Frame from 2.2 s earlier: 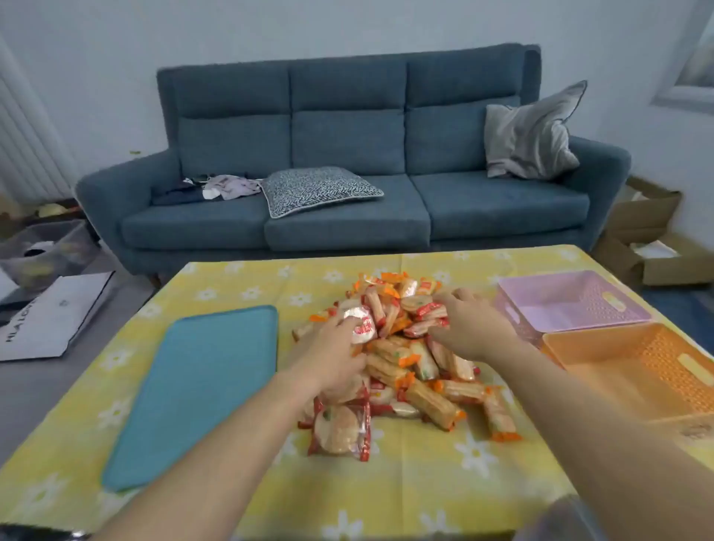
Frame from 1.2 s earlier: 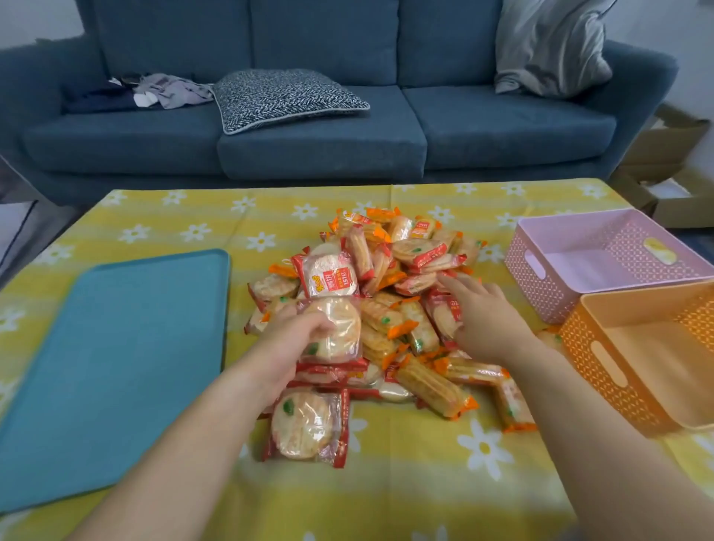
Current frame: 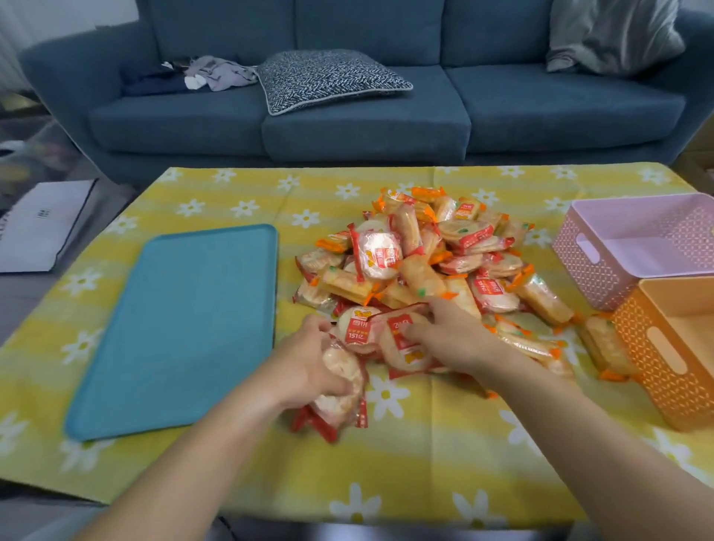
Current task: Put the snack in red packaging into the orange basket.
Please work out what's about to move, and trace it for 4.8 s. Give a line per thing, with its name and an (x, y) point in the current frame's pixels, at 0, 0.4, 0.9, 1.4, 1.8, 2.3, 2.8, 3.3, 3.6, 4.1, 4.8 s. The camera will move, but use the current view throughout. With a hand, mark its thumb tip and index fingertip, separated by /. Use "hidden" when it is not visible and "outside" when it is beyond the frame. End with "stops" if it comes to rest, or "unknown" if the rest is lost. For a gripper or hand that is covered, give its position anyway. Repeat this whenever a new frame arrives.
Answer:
bunch of red-wrapped round rice crackers: (338, 385) (337, 335) (323, 339) (353, 366) (397, 309) outside outside (681, 318) (694, 341) (592, 260) (611, 340)
bunch of red-wrapped round rice crackers: (404, 338) (417, 335) (440, 347) (433, 385) (484, 302) outside outside (671, 405) outside (660, 397) (661, 382)
orange plastic basket: (678, 348) (678, 348) (678, 348) (678, 348) (678, 348) (678, 348) (678, 348) (659, 376) (691, 382) stops
left hand: (358, 390)/(334, 328) (365, 332)/(342, 321) (345, 337)/(310, 295) (378, 361)/(333, 297) (431, 312)/(384, 272) outside/(668, 230) outside (614, 385)/(638, 321) (673, 354)/(660, 282) (583, 240)/(542, 223) (574, 300)/(605, 333)
right hand: (402, 326)/(407, 328) (412, 317)/(432, 320) (432, 322)/(435, 298) (415, 385)/(432, 340) (474, 288)/(489, 278) outside outside (637, 383)/(639, 370) (666, 305)/(667, 318) (615, 351)/(584, 317) (681, 343)/(637, 319)

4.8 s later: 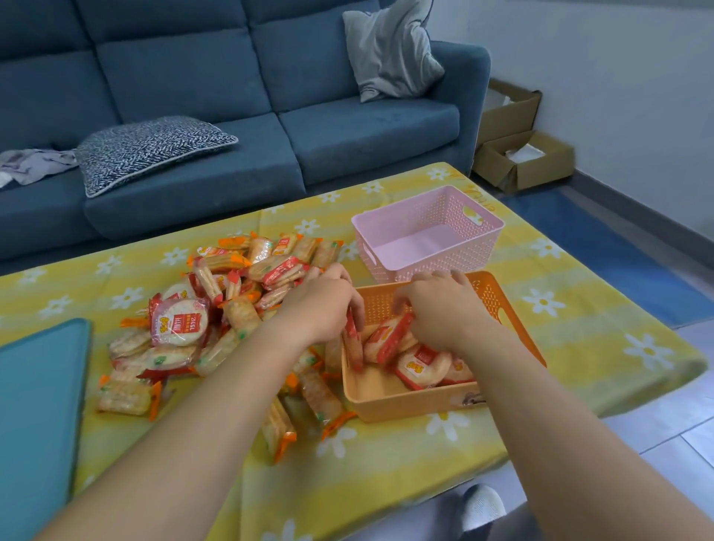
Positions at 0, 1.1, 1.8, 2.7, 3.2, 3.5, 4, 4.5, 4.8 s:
bunch of red-wrapped round rice crackers: (354, 338) (364, 339) (363, 326) (382, 341) (381, 343) (392, 344) (394, 341) stops
bunch of red-wrapped round rice crackers: (415, 355) (425, 360) (412, 368) (440, 356) (454, 365) (454, 365) (459, 359) (448, 363) (448, 363)
left hand: (336, 310)/(363, 330) (376, 340)/(376, 314) (377, 342)/(369, 279) (389, 338)/(382, 312) (402, 349)/(387, 285) (401, 342)/(400, 316) (397, 342)/(399, 321) (403, 341)/(392, 304) (420, 345)/(412, 294)
right hand: (417, 318)/(390, 308) (413, 316)/(425, 307) (387, 328)/(372, 324) (430, 339)/(421, 323) (411, 330)/(386, 316) (423, 304)/(423, 293) (455, 319)/(456, 322) (425, 282)/(437, 298) (427, 309)/(422, 322)

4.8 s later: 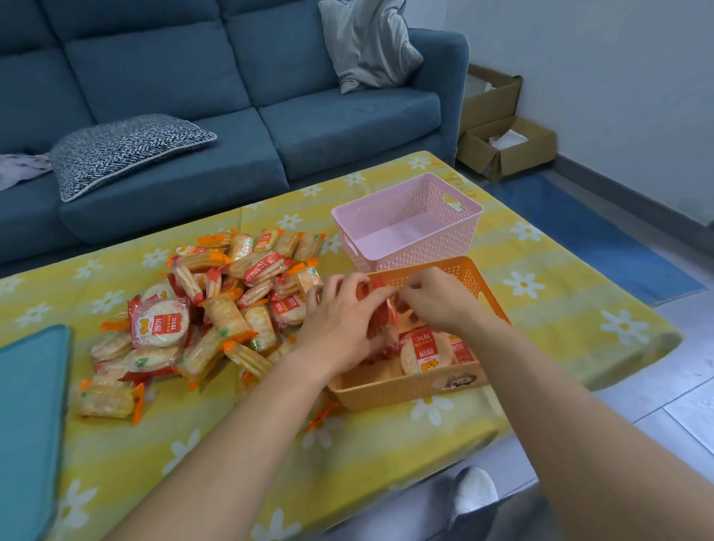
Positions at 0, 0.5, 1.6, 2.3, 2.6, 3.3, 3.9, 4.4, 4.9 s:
bunch of red-wrapped round rice crackers: (379, 328) (387, 325) (400, 324) (402, 321) (390, 331) (344, 325) stops
bunch of red-wrapped round rice crackers: (430, 349) (426, 316) (428, 311) (417, 314) (410, 330) (385, 317) stops
bunch of red-wrapped white rice crackers: (160, 322) (160, 322) (160, 322) (160, 322) (160, 322) (160, 324) (152, 309) (159, 313) (131, 308)
bunch of red-wrapped round rice crackers: hidden hidden hidden hidden hidden (280, 305) (276, 302) (269, 293) (253, 264)
left hand: (400, 333)/(391, 283) (392, 327)/(389, 292) (402, 336)/(397, 287) (403, 334)/(394, 289) (401, 337)/(392, 287) (151, 353)/(149, 302) (176, 326)/(135, 305) (166, 320)/(144, 299) (147, 309)/(136, 299)
right hand: (406, 297)/(402, 310) (444, 298)/(417, 298) (430, 285)/(446, 287) (433, 287)/(409, 288) (403, 310)/(400, 319) (275, 333)/(268, 314) (281, 325)/(278, 305) (273, 310)/(272, 288) (234, 262)/(270, 263)

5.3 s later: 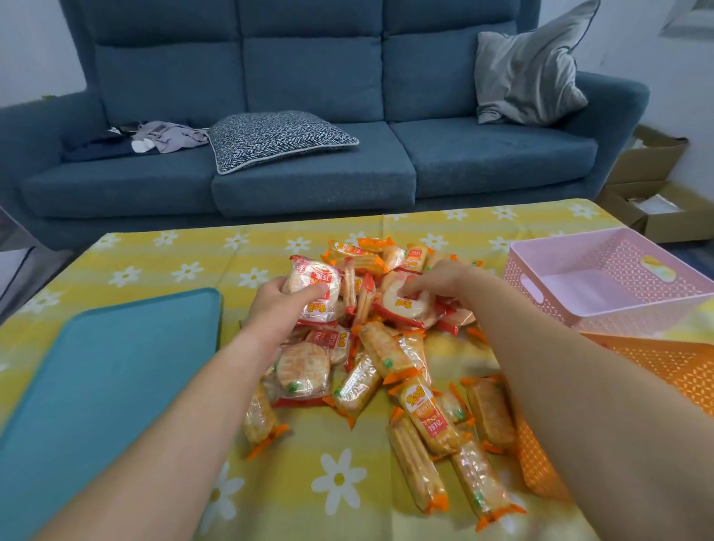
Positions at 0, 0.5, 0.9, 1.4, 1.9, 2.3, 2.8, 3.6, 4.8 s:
bunch of red-wrapped white rice crackers: (314, 290) (352, 271) (625, 337) (681, 399) (657, 408) (650, 412) (640, 386) (661, 404) (658, 401)
bunch of red-wrapped round rice crackers: (406, 298) (463, 268) outside outside (709, 424) outside (696, 413) outside outside
left hand: (333, 281)/(322, 281) (367, 263)/(355, 259) (664, 341)/(601, 312) (644, 352)/(652, 349) (666, 418)/(659, 377) (650, 417)/(641, 374) (663, 417)/(643, 354) (670, 423)/(672, 368) (657, 428)/(674, 364)
right hand: (397, 294)/(423, 292) (462, 263)/(465, 266) outside outside (711, 374)/(704, 349) outside (702, 377)/(713, 373) outside outside

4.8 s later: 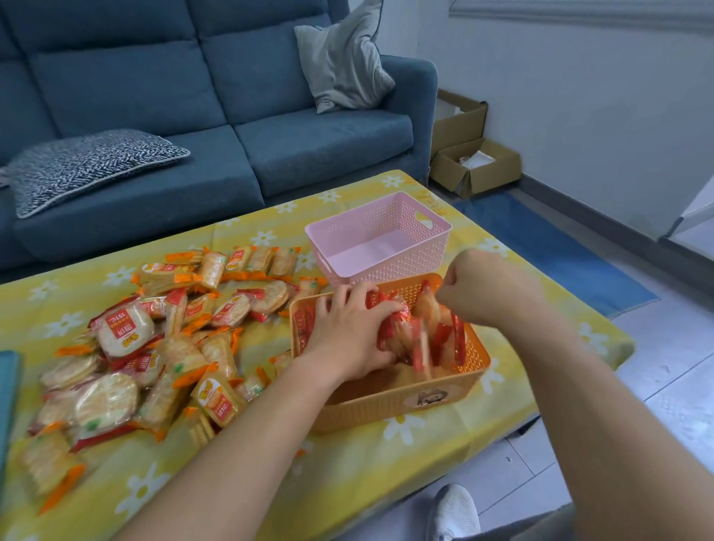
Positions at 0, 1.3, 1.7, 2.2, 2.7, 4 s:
bunch of red-wrapped round rice crackers: (435, 329) (323, 371) (319, 379) (324, 372) (321, 379) (335, 380)
left hand: (394, 350)/(401, 298) (284, 365)/(305, 356) (310, 342)/(307, 344) (323, 362)/(322, 340) (319, 356)/(305, 349) (343, 365)/(340, 361)
right hand: (449, 290)/(459, 297) (346, 358)/(307, 365) (336, 362)/(299, 359) (428, 293)/(427, 289) (418, 288)/(429, 283) (440, 311)/(449, 294)

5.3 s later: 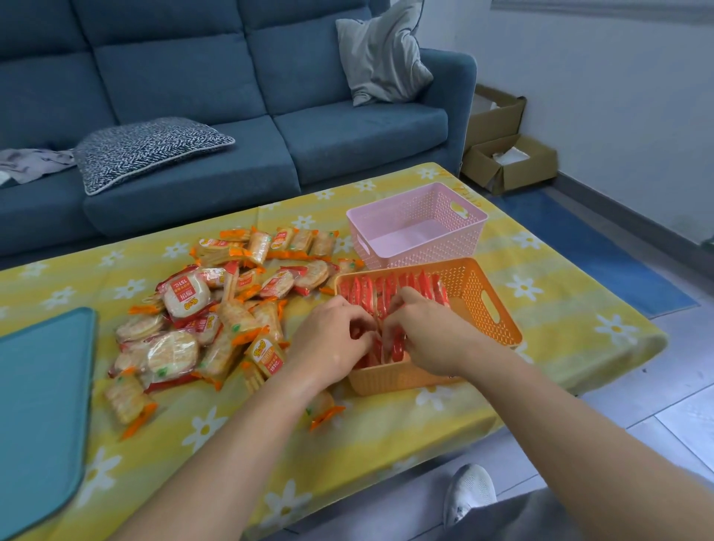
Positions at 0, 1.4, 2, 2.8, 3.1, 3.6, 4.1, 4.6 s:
bunch of red-wrapped round rice crackers: (382, 344) (370, 335) (370, 335) (370, 335) (370, 335) (370, 335) hidden hidden
bunch of red-wrapped round rice crackers: (171, 356) (161, 355) (81, 345) (74, 332) (104, 342) (99, 353) (167, 307) (429, 327)
bunch of red-wrapped round rice crackers: (185, 293) (185, 293) (185, 293) (186, 293) (196, 308) (200, 345) (265, 276) (464, 289)
left hand: (376, 328)/(378, 324) (168, 375)/(169, 325) (119, 339)/(111, 348) (105, 332)/(100, 331) (135, 340)/(128, 338) (132, 349)/(125, 330) (179, 293)/(188, 288) (434, 340)/(402, 299)
right hand: (408, 338)/(383, 348) (204, 344)/(186, 334) (195, 339)/(212, 302) (161, 298)/(183, 292) (169, 325)/(199, 289) (180, 366)/(184, 309) (230, 277)/(248, 262) (456, 284)/(464, 277)

